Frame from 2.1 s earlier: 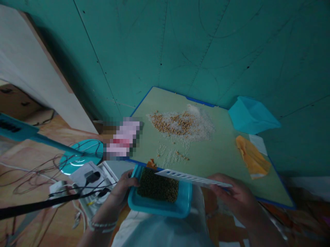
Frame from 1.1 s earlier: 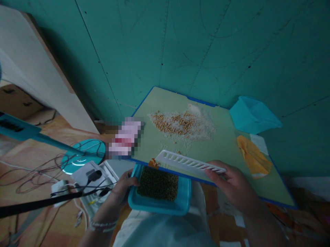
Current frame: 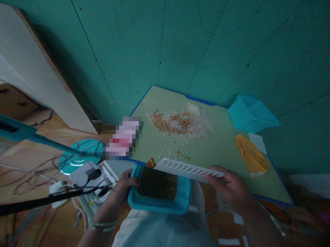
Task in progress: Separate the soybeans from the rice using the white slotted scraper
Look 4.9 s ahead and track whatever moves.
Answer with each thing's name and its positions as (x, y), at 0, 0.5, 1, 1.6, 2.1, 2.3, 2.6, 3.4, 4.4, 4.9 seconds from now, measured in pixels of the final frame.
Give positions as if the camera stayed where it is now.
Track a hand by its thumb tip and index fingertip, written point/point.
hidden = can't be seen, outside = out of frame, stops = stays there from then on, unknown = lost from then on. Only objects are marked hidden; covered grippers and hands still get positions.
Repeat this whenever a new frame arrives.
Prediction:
white slotted scraper: (188, 171) (186, 163) (178, 138) (187, 159) (184, 156) (186, 158) (187, 150) (207, 139) (199, 145) (198, 154)
right hand: (206, 175)/(201, 178) (202, 163)/(199, 164) (191, 138)/(190, 140) (204, 160)/(201, 161) (202, 157)/(198, 160) (203, 158)/(199, 160) (203, 154)/(199, 156) (222, 144)/(219, 146) (215, 150)/(210, 149) (215, 159)/(211, 160)

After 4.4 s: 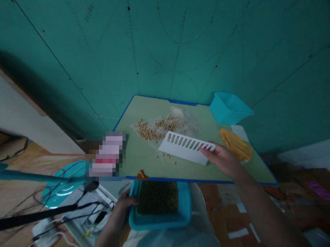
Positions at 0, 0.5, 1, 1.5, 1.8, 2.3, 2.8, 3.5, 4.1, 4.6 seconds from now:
white slotted scraper: (186, 148) (186, 157) (188, 158) (186, 164) (186, 166) (184, 173) (183, 173) (211, 177) (185, 155) (181, 167)
left hand: (140, 202)/(144, 191) (139, 202)/(144, 189) (140, 203)/(143, 191) (141, 203)/(144, 191) (141, 203)/(145, 191) (141, 202)/(146, 190) (139, 203)/(142, 192) (144, 200)/(148, 190) (136, 204)/(138, 195) (136, 202)/(140, 187)
right hand: (201, 150)/(197, 149) (202, 158)/(199, 160) (203, 161)/(200, 162) (203, 166)/(200, 168) (203, 168)/(200, 170) (202, 173)/(198, 175) (201, 174)/(196, 177) (229, 177)/(225, 180) (199, 157)/(197, 158) (198, 168)/(195, 171)

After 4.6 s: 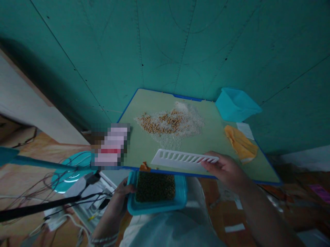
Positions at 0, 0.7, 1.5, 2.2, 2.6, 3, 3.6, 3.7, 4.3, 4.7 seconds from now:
white slotted scraper: (184, 161) (192, 167) (189, 158) (182, 163) (177, 157) (190, 142) (204, 131) (199, 129) (195, 130) (185, 132)
right hand: (201, 162)/(197, 165) (209, 168)/(206, 171) (206, 163)/(202, 165) (199, 165)/(195, 167) (194, 163)/(190, 164) (202, 148)/(199, 148) (218, 137)/(214, 137) (213, 134)/(210, 134) (210, 134)/(207, 135) (200, 134)/(198, 135)

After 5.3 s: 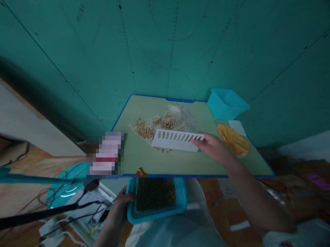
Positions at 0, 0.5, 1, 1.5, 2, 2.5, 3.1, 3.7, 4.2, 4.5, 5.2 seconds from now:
white slotted scraper: (177, 140) (172, 140) (172, 139) (172, 147) (171, 157) (173, 165) (212, 152) (211, 172) (176, 132) (165, 130) (164, 132)
teal plastic tub of beans: (157, 199) (159, 200) (158, 199) (158, 199) (159, 199) (160, 198) (166, 197) (170, 198) (163, 200) (157, 201) (158, 200)
left hand: (138, 198)/(140, 188) (138, 199)/(140, 187) (139, 199)/(140, 187) (138, 199)/(141, 186) (140, 200)/(142, 187) (141, 197)/(143, 185) (146, 195)/(149, 184) (149, 194)/(149, 186) (144, 198)/(146, 187) (138, 201)/(140, 192) (139, 200)/(142, 189)
right hand: (192, 141)/(190, 142) (186, 140)/(184, 141) (186, 141)/(185, 142) (187, 147)/(185, 148) (187, 156)/(185, 158) (189, 164)/(187, 166) (228, 158)/(227, 160) (228, 169)/(223, 171) (191, 132)/(190, 132) (178, 128)/(177, 129) (177, 131)/(177, 132)

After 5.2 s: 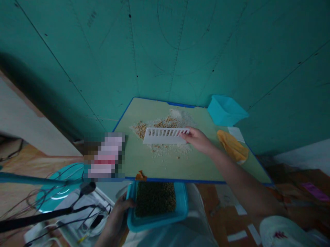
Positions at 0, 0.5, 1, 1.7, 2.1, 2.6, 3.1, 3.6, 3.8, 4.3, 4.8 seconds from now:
white slotted scraper: (166, 136) (166, 141) (167, 148) (173, 159) (207, 150) (202, 156) (198, 174) (187, 166) (179, 162) (181, 161) (177, 151)
teal plastic tub of beans: (157, 205) (157, 204) (157, 204) (161, 203) (162, 202) (163, 202) (168, 202) (160, 201) (155, 201) stops
left hand: (138, 204)/(141, 193) (138, 203)/(140, 192) (138, 203)/(139, 193) (143, 202)/(144, 191) (144, 200)/(145, 190) (145, 199)/(147, 190) (148, 197)/(150, 188) (141, 199)/(142, 190) (136, 200)/(137, 189) stops
right hand: (179, 135)/(179, 136) (180, 139)/(179, 138) (182, 146)/(181, 145) (189, 156)/(189, 156) (220, 150)/(217, 150) (215, 154)/(213, 154) (214, 169)/(210, 168) (203, 163)/(199, 163) (194, 159)/(191, 160) (194, 163)/(193, 163) (188, 155)/(189, 155)

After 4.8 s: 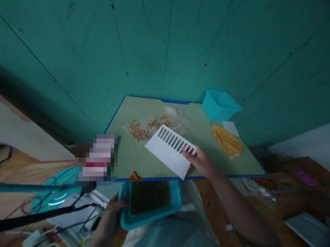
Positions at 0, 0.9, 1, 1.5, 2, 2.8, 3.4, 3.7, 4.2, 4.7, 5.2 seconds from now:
white slotted scraper: (171, 150) (185, 132) (185, 134) (183, 143) (201, 146) (183, 146) (174, 141) (171, 142) (167, 151) (168, 163) (163, 138)
right hand: (182, 152)/(183, 152) (196, 135)/(196, 134) (195, 137)/(195, 137) (196, 145)/(196, 145) (212, 147)/(211, 145) (196, 146)/(195, 144) (185, 139)/(185, 137) (182, 140)/(182, 138) (179, 147)/(178, 144) (182, 158)/(181, 155) (176, 137)/(176, 134)

